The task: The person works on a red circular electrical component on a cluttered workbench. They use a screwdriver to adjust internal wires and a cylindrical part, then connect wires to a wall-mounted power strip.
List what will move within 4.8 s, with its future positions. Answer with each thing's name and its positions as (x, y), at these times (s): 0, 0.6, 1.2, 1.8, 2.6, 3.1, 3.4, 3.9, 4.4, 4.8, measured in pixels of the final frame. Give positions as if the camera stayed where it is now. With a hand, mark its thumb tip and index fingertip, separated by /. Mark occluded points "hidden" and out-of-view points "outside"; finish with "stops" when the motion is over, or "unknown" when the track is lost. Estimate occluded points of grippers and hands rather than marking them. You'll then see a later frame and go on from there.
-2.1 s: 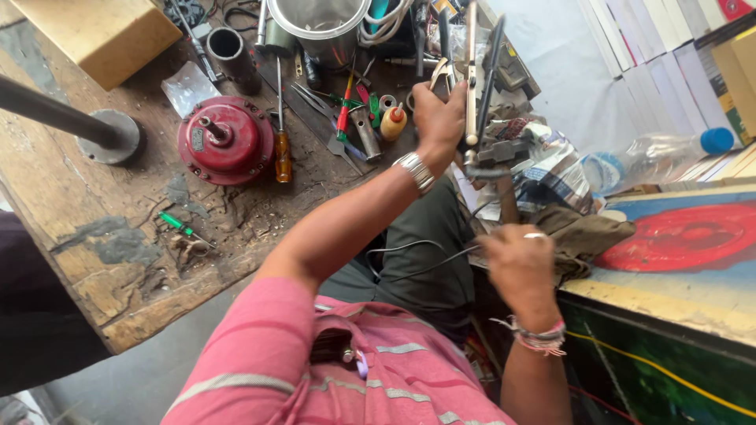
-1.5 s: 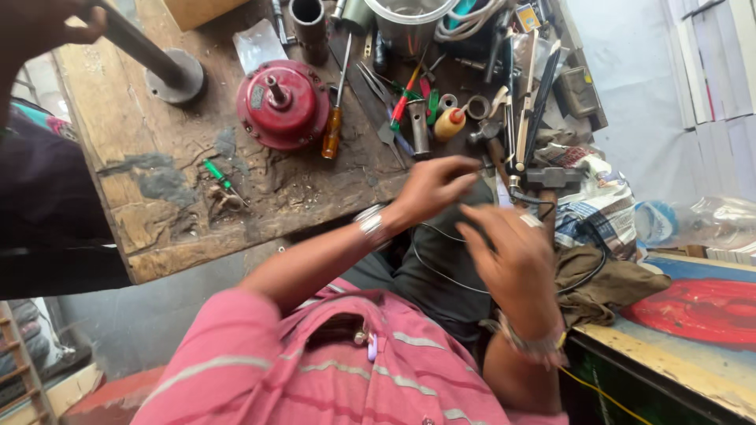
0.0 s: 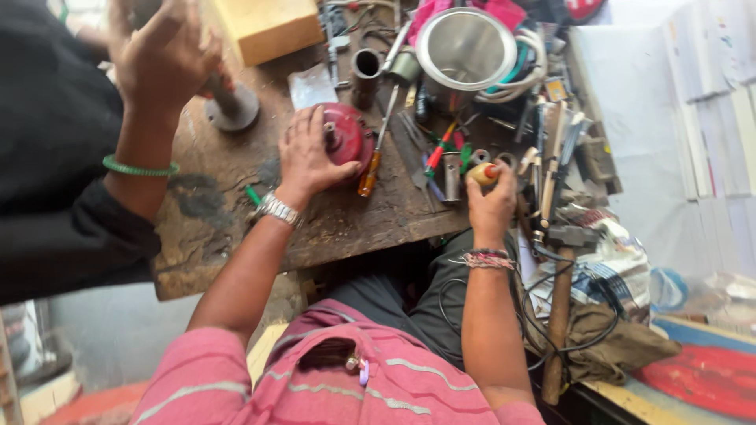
red round motor housing: (340, 139) (364, 178) (366, 183) (368, 180) (370, 179) (365, 178) (366, 178) (370, 177) (369, 180) (368, 183)
small oil bottle with red cap: (483, 175) (486, 180) (472, 186) (532, 141) hidden hidden (491, 122) stops
steel mixer jar: (463, 59) (463, 59) (463, 59) (463, 59) (463, 59) (496, 68) (672, 76) hidden hidden hidden
crumpled newspaper: (612, 260) (612, 260) (612, 260) (612, 260) (612, 260) (612, 260) (612, 260) (612, 260) (612, 260) (637, 281)
left hand: (355, 168)/(317, 108) (364, 209)/(346, 143) (369, 196)/(345, 144) (370, 197)/(345, 146) (372, 196)/(347, 145) (374, 194)/(348, 144) (376, 195)/(349, 145) (372, 198)/(347, 147) stops
right hand: (471, 177)/(495, 164) (472, 185)/(496, 167) (459, 194)/(479, 173) (520, 142)/(548, 133) (437, 119)/(459, 79) (486, 114)/(474, 110) (618, 77)/(634, 78) unknown

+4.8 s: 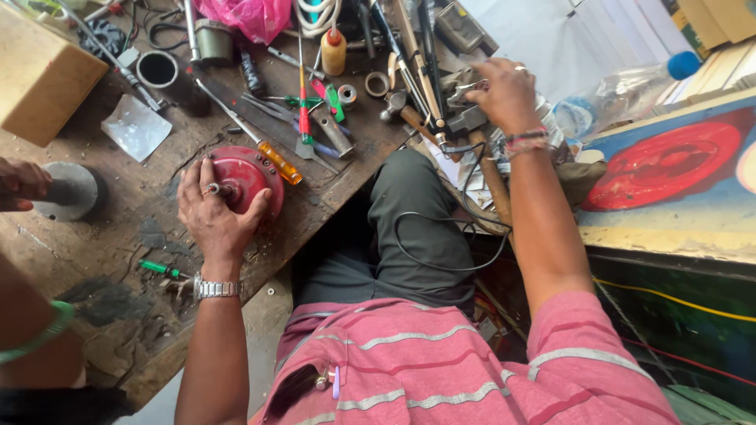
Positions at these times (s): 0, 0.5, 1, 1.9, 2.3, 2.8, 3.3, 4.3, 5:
slim green screwdriver: (295, 104) (295, 104) (295, 104) (295, 104) (295, 104) (295, 104) (295, 104) (279, 85) (261, 155)
short steel tube: (334, 133) (334, 133) (334, 133) (334, 133) (334, 133) (346, 114) (353, 82) (352, 95) (352, 95)
crumpled newspaper: (537, 128) (541, 137) (500, 143) stops
left hand: (268, 194)/(206, 159) (265, 193)/(203, 160) (264, 196)/(201, 163) (270, 190)/(207, 154) (267, 189)/(205, 155) (269, 190)/(205, 157) (271, 187)/(208, 154) (268, 187)/(208, 150) (217, 170)/(215, 160)
right hand: (464, 93)/(468, 64) (476, 76)/(482, 71) (485, 118)/(505, 85) (483, 183)/(495, 151) (342, 150)/(344, 129) (356, 128)/(363, 108) (344, 124)/(343, 103) (281, 91)/(284, 75) (253, 155)/(250, 145)

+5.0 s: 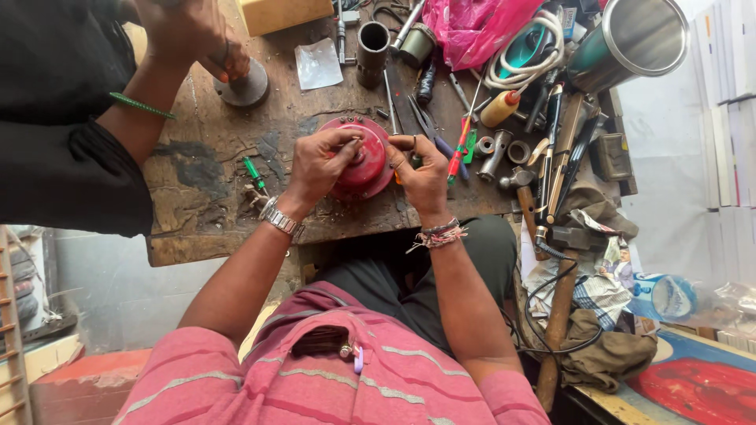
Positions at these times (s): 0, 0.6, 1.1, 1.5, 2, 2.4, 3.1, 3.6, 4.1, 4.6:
small green screwdriver: (255, 175) (256, 181) (270, 126) (394, 186) hidden hidden hidden hidden hidden hidden
slim green screwdriver: (415, 155) (440, 109) stops
left hand: (358, 141)/(362, 133) (237, 175)/(259, 164) (262, 140)/(258, 129) (373, 176)/(366, 163) (340, 151)/(335, 145) (326, 142)/(328, 151) (336, 133)/(340, 137) (352, 140)/(350, 137) stops
right hand: (389, 149)/(392, 140) (452, 136)/(464, 110) (427, 142)/(428, 127) (397, 150)/(388, 138) (348, 152)/(345, 141) (351, 154)/(348, 142) (354, 150)/(352, 138) (362, 146)/(364, 140) stops

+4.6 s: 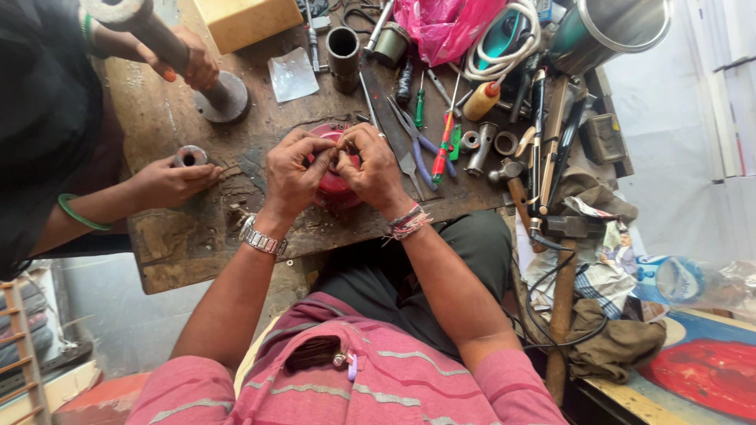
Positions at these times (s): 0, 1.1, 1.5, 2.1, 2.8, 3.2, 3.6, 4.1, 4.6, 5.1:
red round motor housing: (335, 165) (345, 166) (348, 165) (345, 162) (352, 167) (361, 162) (347, 161) stops
small green screwdriver: hidden (427, 158) (426, 170) (430, 173) (411, 174) (423, 165) (369, 144) (365, 135) stops
left hand: (331, 151)/(332, 144) (339, 178)/(326, 119) (354, 176)/(336, 116) (344, 194)/(329, 126) (346, 137)/(343, 137) (359, 112)/(367, 115) (357, 113)/(360, 118) (359, 110)/(358, 112) (359, 111)/(361, 112) (355, 116)/(359, 114)
right hand: (341, 155)/(344, 144) (412, 154)/(415, 127) (418, 176)/(418, 154) (418, 174)/(420, 155) (404, 176)/(407, 159) (414, 170)/(421, 152) (376, 157)/(375, 142) (371, 145)/(371, 134) stops

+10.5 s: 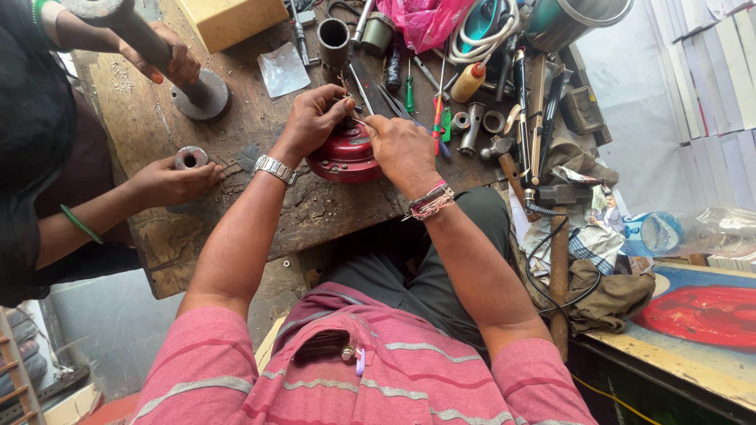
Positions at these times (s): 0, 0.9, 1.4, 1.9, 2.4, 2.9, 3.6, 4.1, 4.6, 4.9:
small green screwdriver: (363, 123) (362, 118) (379, 121) (374, 130) (357, 123) hidden hidden hidden (397, 118) (363, 120)
left hand: (354, 98)/(356, 99) (353, 98)/(359, 97) (352, 97)/(356, 100) (357, 100)/(351, 103) (361, 100)/(342, 109) (353, 100)/(338, 111) (357, 106)/(349, 114) (351, 103)/(355, 102) (346, 95)/(352, 92) (348, 95)/(349, 102)
right hand: (366, 127)/(368, 123) (366, 117)/(363, 114) (370, 121)/(369, 113) (364, 129)/(368, 125) (367, 140)/(368, 137) (360, 128)/(364, 128) (391, 137)/(395, 139) (350, 121)/(356, 111) (380, 125)/(372, 112) (372, 130)/(368, 117)

